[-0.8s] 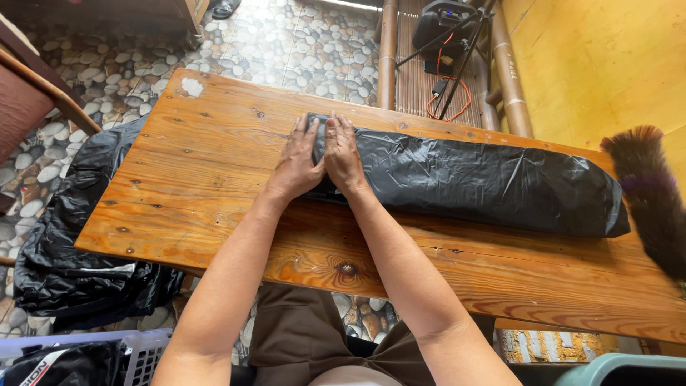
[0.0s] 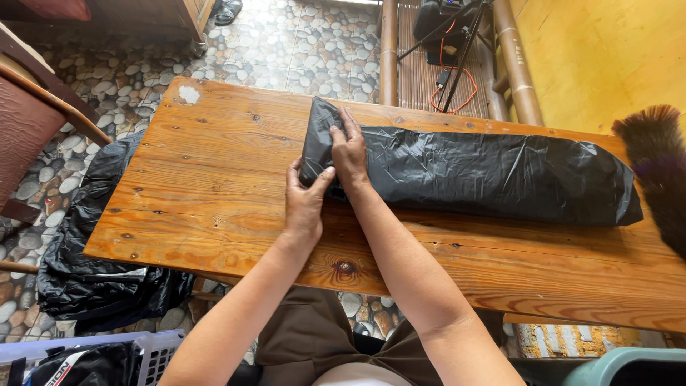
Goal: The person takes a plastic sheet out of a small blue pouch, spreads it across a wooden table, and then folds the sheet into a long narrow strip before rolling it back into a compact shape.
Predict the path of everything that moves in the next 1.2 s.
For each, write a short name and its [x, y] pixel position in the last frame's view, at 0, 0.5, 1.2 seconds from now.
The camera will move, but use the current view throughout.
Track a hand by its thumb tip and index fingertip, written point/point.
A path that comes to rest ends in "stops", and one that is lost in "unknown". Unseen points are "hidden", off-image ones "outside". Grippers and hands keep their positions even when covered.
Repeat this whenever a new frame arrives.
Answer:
left hand: [336, 165]/[312, 153] [336, 167]/[317, 148] [343, 170]/[328, 138]
right hand: [333, 129]/[339, 107] [351, 128]/[360, 103] [360, 152]/[364, 137]

